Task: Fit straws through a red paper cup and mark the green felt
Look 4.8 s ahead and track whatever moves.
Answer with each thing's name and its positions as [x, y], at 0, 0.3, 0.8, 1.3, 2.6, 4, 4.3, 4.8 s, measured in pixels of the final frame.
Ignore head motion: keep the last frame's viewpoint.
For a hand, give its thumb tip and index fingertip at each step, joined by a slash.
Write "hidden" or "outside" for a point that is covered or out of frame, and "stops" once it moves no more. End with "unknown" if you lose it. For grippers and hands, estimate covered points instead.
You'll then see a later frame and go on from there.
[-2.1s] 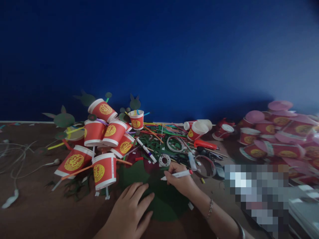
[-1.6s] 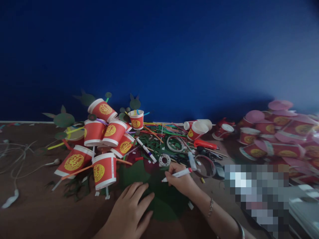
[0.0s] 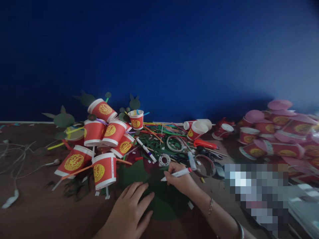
white marker with red end: [176, 175] [176, 175] [177, 174] [176, 174] [177, 174] [181, 168] [180, 165] [178, 167]
left hand: [150, 206]/[155, 195] [151, 207]/[156, 195] [150, 207]/[155, 195] [149, 207]/[156, 195] [149, 207]/[156, 195] [153, 211]/[156, 200] [161, 221]/[155, 199] [160, 226]/[154, 198]
right hand: [165, 172]/[170, 177] [165, 173]/[171, 177] [165, 172]/[171, 177] [164, 171]/[170, 176] [165, 172]/[172, 177] [167, 163]/[174, 168] [166, 161]/[172, 166] [165, 162]/[171, 168]

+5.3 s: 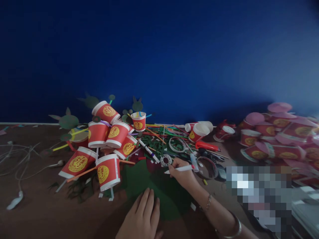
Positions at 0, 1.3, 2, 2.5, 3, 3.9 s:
white marker with red end: [180, 169] [174, 175] [172, 164] [173, 172] stops
right hand: [169, 166]/[173, 172] [161, 172]/[166, 175] [160, 159]/[162, 167] [161, 167]/[166, 171] [160, 168]/[166, 174] [160, 168]/[166, 174]

